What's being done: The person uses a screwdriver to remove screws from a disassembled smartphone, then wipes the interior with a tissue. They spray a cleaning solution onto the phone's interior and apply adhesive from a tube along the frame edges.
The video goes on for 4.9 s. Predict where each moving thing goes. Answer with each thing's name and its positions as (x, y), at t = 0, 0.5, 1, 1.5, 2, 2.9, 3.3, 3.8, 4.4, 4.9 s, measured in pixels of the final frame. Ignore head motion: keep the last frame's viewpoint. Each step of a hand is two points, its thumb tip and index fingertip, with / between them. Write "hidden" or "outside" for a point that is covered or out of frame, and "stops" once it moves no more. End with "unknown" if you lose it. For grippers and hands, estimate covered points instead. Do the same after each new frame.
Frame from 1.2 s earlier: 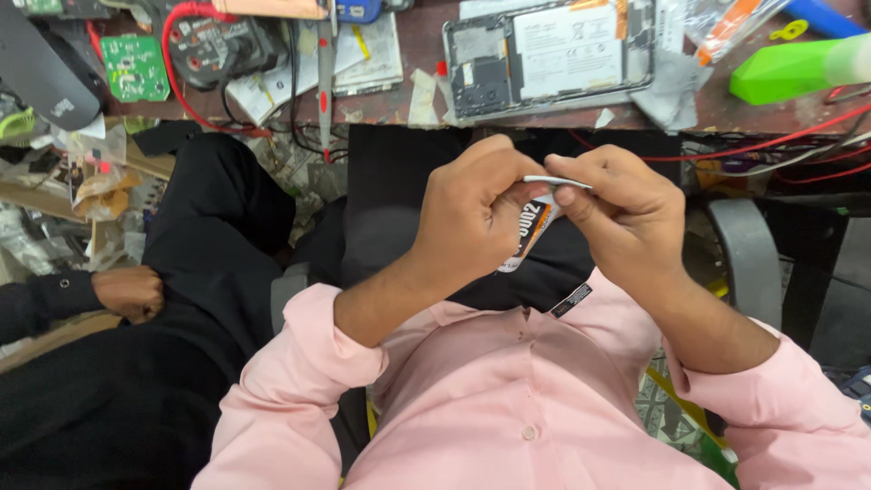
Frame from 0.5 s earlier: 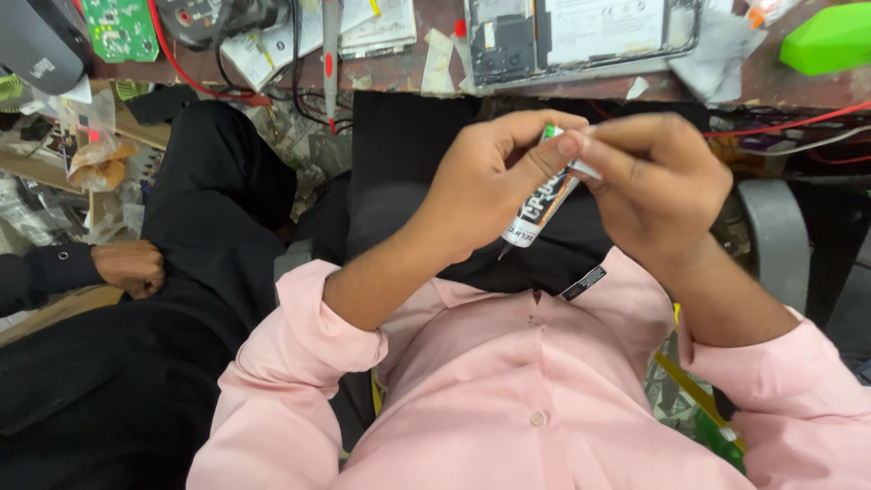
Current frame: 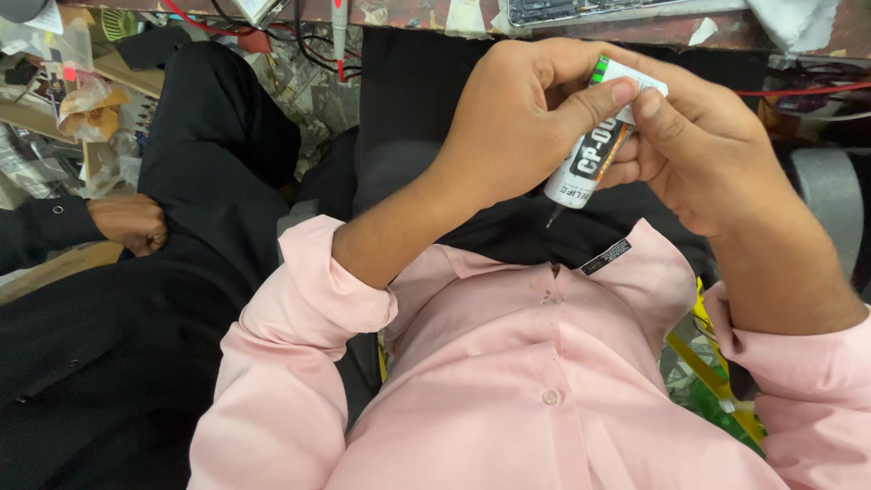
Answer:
white adhesive tube with black nozzle: (599, 140) (618, 146) (764, 76) (797, 95) (808, 81) (655, 88) (642, 85) (634, 83) (646, 82) (674, 80)
left hand: (628, 88)/(637, 77) (652, 112)/(648, 86) (648, 252)/(688, 106) (652, 201)/(672, 101) (631, 136)/(579, 66) (554, 53)/(516, 11) (550, 56)/(518, 6) (551, 50)/outside (555, 48)/outside (555, 50)/outside
right hand: (647, 94)/(597, 55) (631, 147)/(620, 52) (857, 29)/(809, 30) outside/(850, 62) outside/(870, 41) (664, 122)/(722, 90) (654, 121)/(700, 95) (649, 118)/(685, 100) (666, 117)/(698, 99) (698, 109)/(725, 100)

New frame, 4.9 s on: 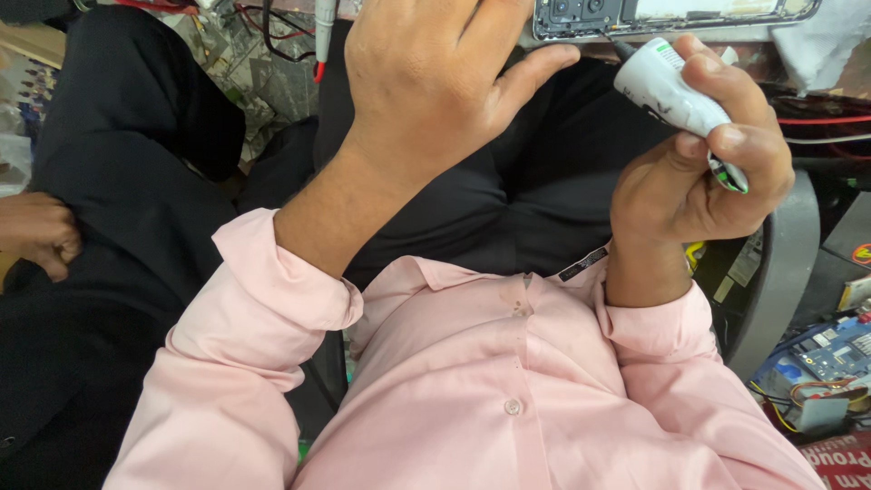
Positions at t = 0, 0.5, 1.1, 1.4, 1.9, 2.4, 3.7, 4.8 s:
white adhesive tube with black nozzle: (678, 103) (710, 106) (738, 98) (763, 97) (770, 98) (778, 96) (802, 103) (837, 95)
left hand: (553, 59)/outside (548, 67)/outside (549, 67)/outside (551, 63)/outside (544, 65)/outside (541, 66)/(510, 2) (526, 67)/(479, 22) (530, 66)/(478, 25)
right hand: (700, 135)/(728, 129) (723, 145)/(770, 132) (753, 136)/(803, 129) (783, 141)/(832, 124) (797, 139)/(844, 126) (802, 136)/(854, 124) (810, 141)/(861, 130) (852, 126)/outside

